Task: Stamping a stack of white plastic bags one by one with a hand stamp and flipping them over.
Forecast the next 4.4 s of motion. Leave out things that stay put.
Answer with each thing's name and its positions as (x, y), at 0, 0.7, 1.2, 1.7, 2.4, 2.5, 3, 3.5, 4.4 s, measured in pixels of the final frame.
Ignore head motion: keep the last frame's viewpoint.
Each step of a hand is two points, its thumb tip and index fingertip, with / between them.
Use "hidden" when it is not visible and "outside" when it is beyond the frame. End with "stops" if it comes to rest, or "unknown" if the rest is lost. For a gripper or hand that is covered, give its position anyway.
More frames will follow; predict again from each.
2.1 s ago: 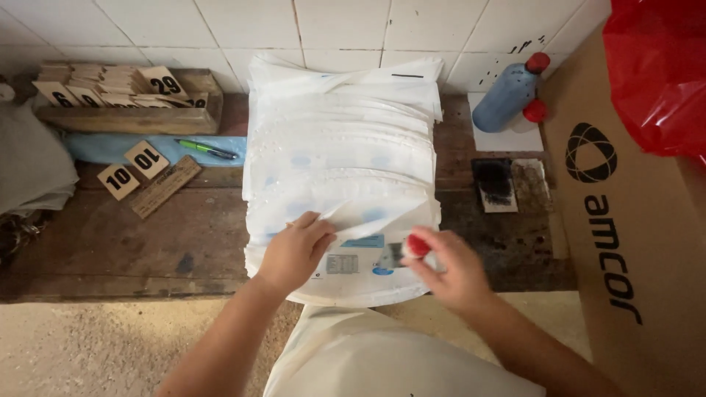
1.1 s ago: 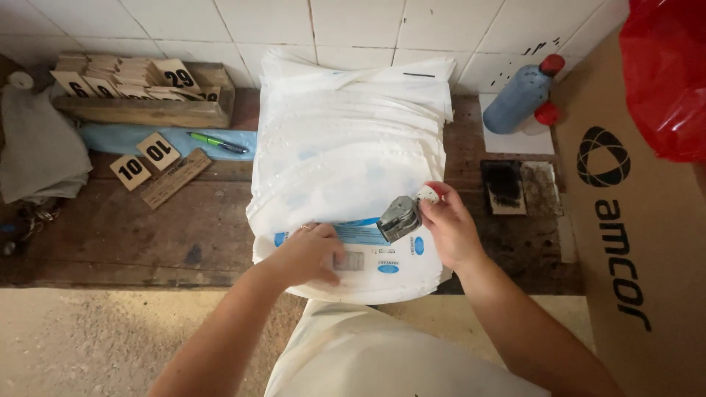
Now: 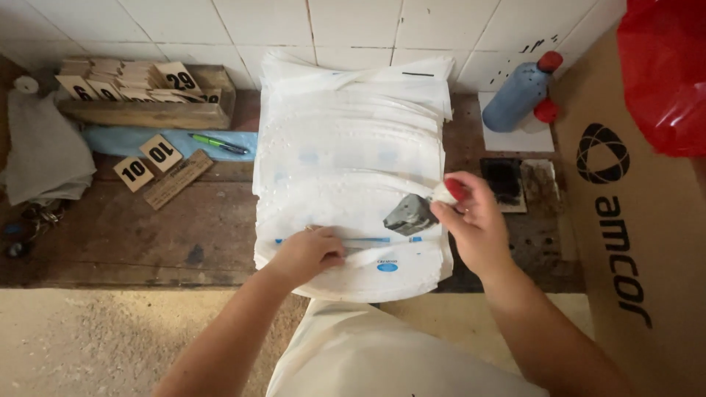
hand stamp with red-topped handle: (425, 206) (408, 215) (531, 159) (515, 163) (395, 240) (388, 243) (437, 222) (384, 233) (517, 159)
left hand: (342, 262)/(338, 257) (338, 285)/(345, 261) (333, 300)/(345, 267) (331, 274)/(324, 266) (328, 223)/(325, 193) (348, 255)/(345, 207) (345, 258)/(343, 257) (350, 254)/(358, 236) (345, 276)/(338, 269)
right hand: (436, 204)/(452, 176) (410, 216)/(425, 186) (533, 160)/(553, 135) (514, 161)/(533, 138) (390, 248)/(395, 225) (385, 251)/(386, 229) (452, 226)/(469, 192) (379, 240)/(384, 213) (515, 162)/(534, 138)

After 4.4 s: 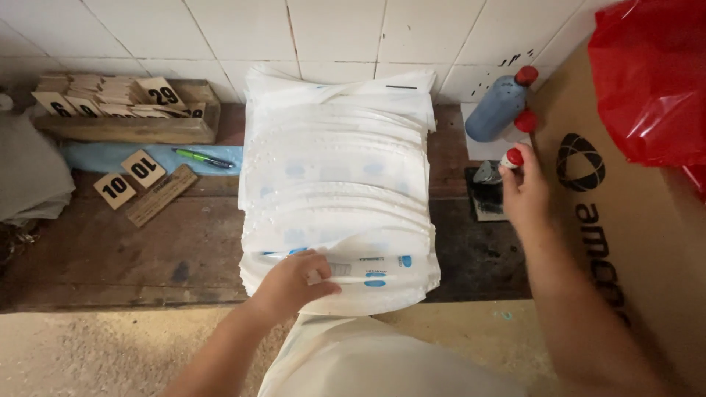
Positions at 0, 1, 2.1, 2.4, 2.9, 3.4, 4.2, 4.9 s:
hand stamp with red-topped handle: (500, 167) (372, 259) (372, 247) (413, 221) (370, 258) (408, 223) (368, 240) (511, 166)
left hand: (334, 287)/(326, 280) (318, 304)/(330, 276) (329, 287)/(334, 282) (325, 279)/(328, 266) (328, 248)/(324, 246) (327, 279)/(323, 273) (331, 281)/(330, 273) (326, 259)/(322, 259)
right hand: (498, 169)/(515, 146) (369, 269)/(372, 244) (367, 253)/(372, 228) (426, 221)/(440, 191) (367, 266)/(370, 244) (424, 220)/(437, 191) (364, 248)/(369, 224) (516, 170)/(527, 145)

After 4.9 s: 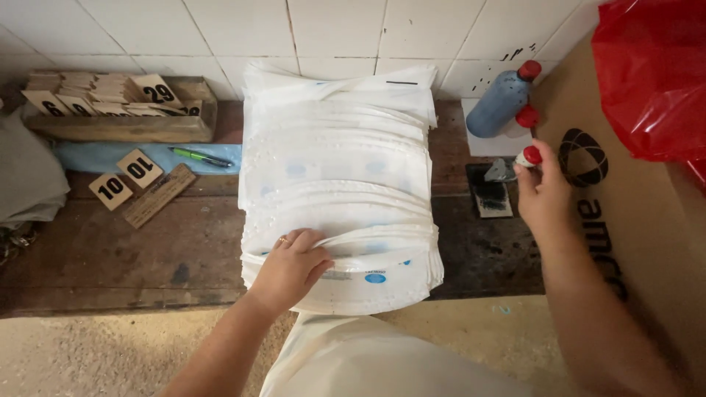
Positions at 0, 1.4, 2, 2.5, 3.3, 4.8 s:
hand stamp with red-topped handle: (514, 164) (393, 229) (432, 253) (386, 267) (393, 267) (501, 164)
left hand: (328, 261)/(324, 261) (325, 292)/(332, 276) (328, 276)/(327, 273) (322, 253)/(321, 253) (327, 261)/(329, 258) (325, 244)/(317, 244)
right hand: (519, 168)/(530, 144) (394, 235)/(408, 203) (447, 260)/(462, 227) (382, 279)/(388, 254) (392, 276)/(404, 243) (504, 166)/(521, 140)

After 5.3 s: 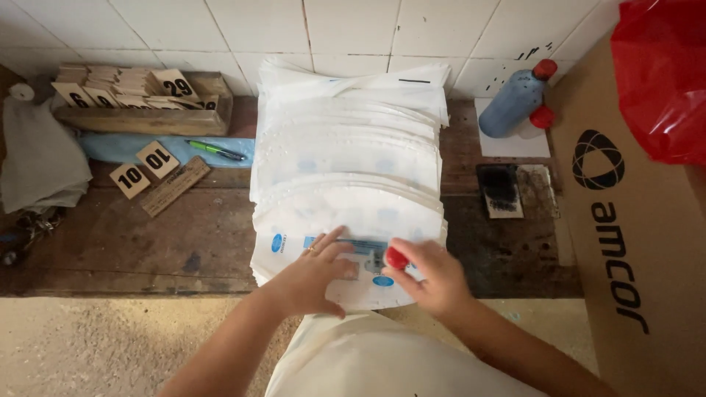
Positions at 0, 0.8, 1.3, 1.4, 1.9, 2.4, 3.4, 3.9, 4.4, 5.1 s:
hand stamp with red-topped handle: (388, 259) (469, 234) (412, 264) (390, 262) (424, 222) (408, 259) (524, 163) (514, 159) (400, 252) (461, 227)
left hand: (344, 314)/(360, 272) (334, 281)/(344, 261) (346, 244)/(332, 255) (343, 233)/(337, 232) (344, 300)/(347, 284) (334, 226)/(334, 223) (337, 274)/(334, 278) (331, 239)/(329, 239) (359, 290)/(364, 232) (342, 283)/(341, 276)
right hand: (385, 270)/(389, 243) (494, 241)/(514, 205) (409, 275)/(418, 253) (386, 272)/(390, 250) (436, 220)/(448, 193) (410, 269)/(422, 237) (529, 165)/(542, 139) (509, 164)/(528, 137) (396, 263)/(401, 236) (478, 231)/(497, 197)

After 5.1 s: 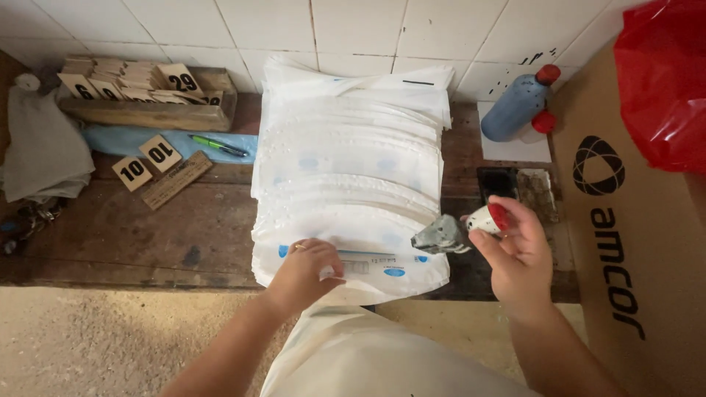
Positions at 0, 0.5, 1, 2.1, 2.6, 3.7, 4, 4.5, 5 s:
hand stamp with red-topped handle: (461, 228) (387, 256) (486, 167) (487, 185) (385, 227) (450, 181) (527, 164) (516, 165) (404, 229)
left hand: (340, 282)/(340, 275) (347, 221)/(338, 217) (335, 293)/(349, 280) (347, 263)/(349, 225) (328, 283)/(332, 263) (340, 281)/(341, 264) (343, 261)/(341, 257) (327, 210)/(325, 208) (332, 277)/(342, 246)
right hand: (478, 233)/(497, 199) (383, 264)/(387, 242) (491, 174)/(512, 143) (494, 193)/(526, 161) (382, 236)/(389, 206) (458, 185)/(479, 158) (527, 165)/(547, 142) (517, 163)/(536, 142) (399, 238)/(407, 209)

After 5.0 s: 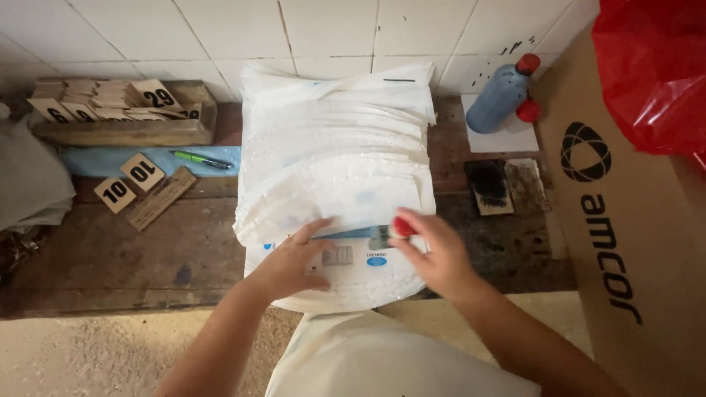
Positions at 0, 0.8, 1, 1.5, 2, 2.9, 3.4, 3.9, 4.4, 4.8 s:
hand stamp with red-topped handle: (393, 233) (369, 239) (368, 231) (519, 151) (502, 158) (378, 225) (368, 248) (406, 219) (366, 229) (481, 155)
left hand: (325, 285)/(333, 253) (319, 226)/(316, 225) (333, 272)/(338, 265) (329, 253)/(328, 251) (330, 230)/(326, 221) (327, 274)/(323, 266) (321, 234)/(324, 229) (330, 270)/(328, 261) (346, 254)/(347, 244) (329, 274)/(326, 268)
right hand: (389, 242)/(394, 213) (365, 249)/(367, 225) (365, 238)/(365, 214) (525, 151)/(547, 123) (501, 159)/(519, 137) (377, 230)/(382, 202) (366, 258)/(365, 236) (419, 223)/(430, 188) (365, 236)/(367, 210) (487, 159)/(511, 132)

